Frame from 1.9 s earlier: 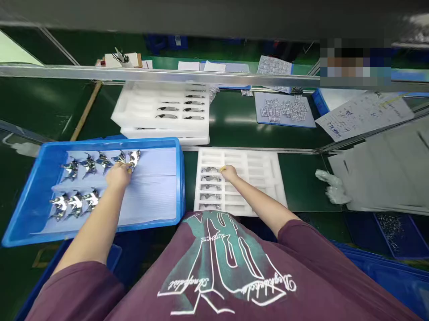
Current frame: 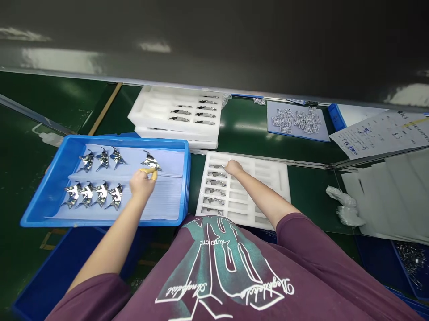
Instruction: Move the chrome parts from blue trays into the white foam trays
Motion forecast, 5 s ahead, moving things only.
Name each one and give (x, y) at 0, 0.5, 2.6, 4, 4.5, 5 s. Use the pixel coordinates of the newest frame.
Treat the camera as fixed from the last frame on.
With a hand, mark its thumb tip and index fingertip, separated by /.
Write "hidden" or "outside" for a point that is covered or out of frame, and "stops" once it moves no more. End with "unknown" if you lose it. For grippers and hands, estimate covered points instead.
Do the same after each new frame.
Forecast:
chrome part: (151, 162) (190, 170) hidden (222, 159) stops
chrome part: (116, 196) (116, 196) (154, 197) (238, 212) stops
chrome part: (101, 193) (101, 193) (101, 193) (125, 187) (219, 220) (227, 222)
left hand: (154, 172)/(153, 171) (192, 180)/(193, 181) (155, 208)/(160, 206) (140, 194)/(135, 197) (212, 226)/(215, 225) (220, 228)/(223, 226)
right hand: (226, 172)/(227, 171) (202, 176)/(205, 180) unknown

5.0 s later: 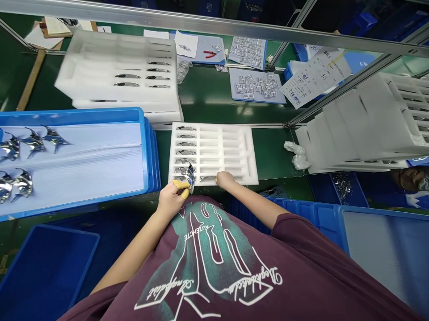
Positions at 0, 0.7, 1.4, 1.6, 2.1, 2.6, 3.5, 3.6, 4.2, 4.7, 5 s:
chrome part: (187, 177) (188, 175) (204, 161) (208, 168) stops
chrome part: (23, 184) (23, 184) (23, 184) (23, 184) (23, 184) (21, 189) (61, 188) (64, 187) (108, 173) (209, 153) (209, 161)
chrome part: (5, 186) (5, 186) (5, 186) (5, 186) (5, 186) (5, 186) (5, 186) (5, 186) (10, 190) (107, 172) (168, 160)
left hand: (186, 188)/(189, 186) (187, 187)/(190, 185) (199, 180)/(199, 171) (189, 185)/(190, 181) (128, 190)/(128, 186) (22, 205)/(18, 199) (64, 200)/(73, 203) (63, 202)/(72, 202) (5, 205)/(5, 208) unknown
right hand: (219, 181)/(218, 181) (220, 181)/(219, 182) (207, 170)/(207, 171) (214, 169)/(214, 170) (217, 173)/(218, 174) (184, 172)/(184, 171) (63, 206)/(81, 201) (62, 207)/(83, 201) (110, 186)/(122, 188) (215, 161)/(215, 163) (220, 166)/(217, 167)

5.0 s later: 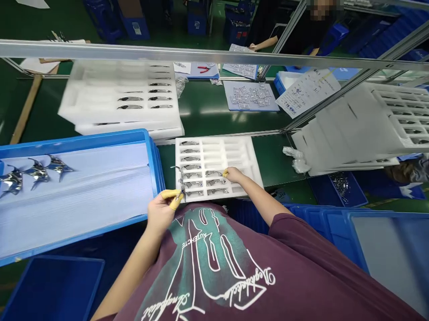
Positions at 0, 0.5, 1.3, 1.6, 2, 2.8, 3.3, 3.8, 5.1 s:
chrome part: (180, 180) (201, 182) (198, 181) (197, 181) (196, 174) (212, 165) stops
left hand: (180, 196)/(177, 194) (203, 192)/(199, 191) (202, 190)/(198, 190) (201, 190)/(198, 189) (199, 186)/(197, 189) (200, 193)/(201, 190) (199, 196)/(201, 193) (194, 199)/(196, 196) unknown
right hand: (225, 177)/(223, 178) (224, 176)/(223, 177) (223, 177)/(222, 178) (224, 176)/(223, 176) (199, 183)/(202, 187) (218, 165)/(218, 166) (220, 166)/(221, 167) (220, 167)/(223, 167) (210, 164)/(211, 159)

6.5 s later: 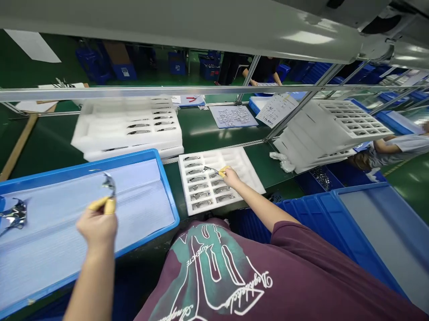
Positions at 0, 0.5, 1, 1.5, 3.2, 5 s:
chrome part: (107, 185) (196, 186) (203, 182) (196, 185) (199, 172) hidden
chrome part: (15, 214) (15, 214) (15, 214) (15, 214) hidden (204, 179)
left hand: (129, 195)/(124, 196) (201, 199)/(196, 199) (208, 194)/(202, 196) (198, 198)/(197, 198) unknown
right hand: (219, 174)/(217, 174) (221, 170)/(219, 170) (219, 171)/(218, 171) (214, 170)/(213, 171) (202, 177)/(202, 178) unknown

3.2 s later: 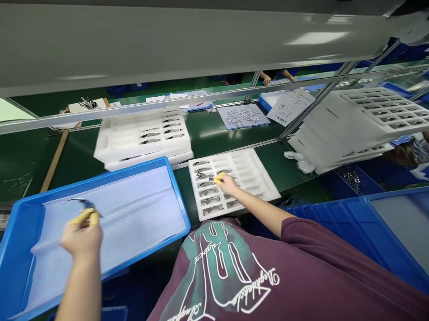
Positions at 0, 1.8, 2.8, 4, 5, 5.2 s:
chrome part: (209, 177) hidden (224, 164) stops
chrome part: hidden (220, 181) (217, 157) (221, 159) stops

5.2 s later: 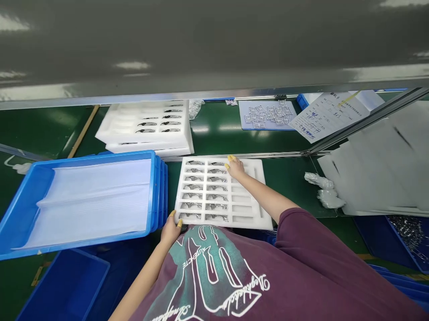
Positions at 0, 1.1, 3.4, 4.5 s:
blue tray with white liner: (84, 203) (76, 210) hidden hidden
chrome part: hidden hidden (125, 227) (134, 203)
left hand: (179, 221)/(174, 212) (48, 250)/(56, 248) (225, 282)/(224, 280) (131, 203)/(135, 199)
right hand: (224, 167)/(226, 159) (151, 215)/(163, 194) unknown

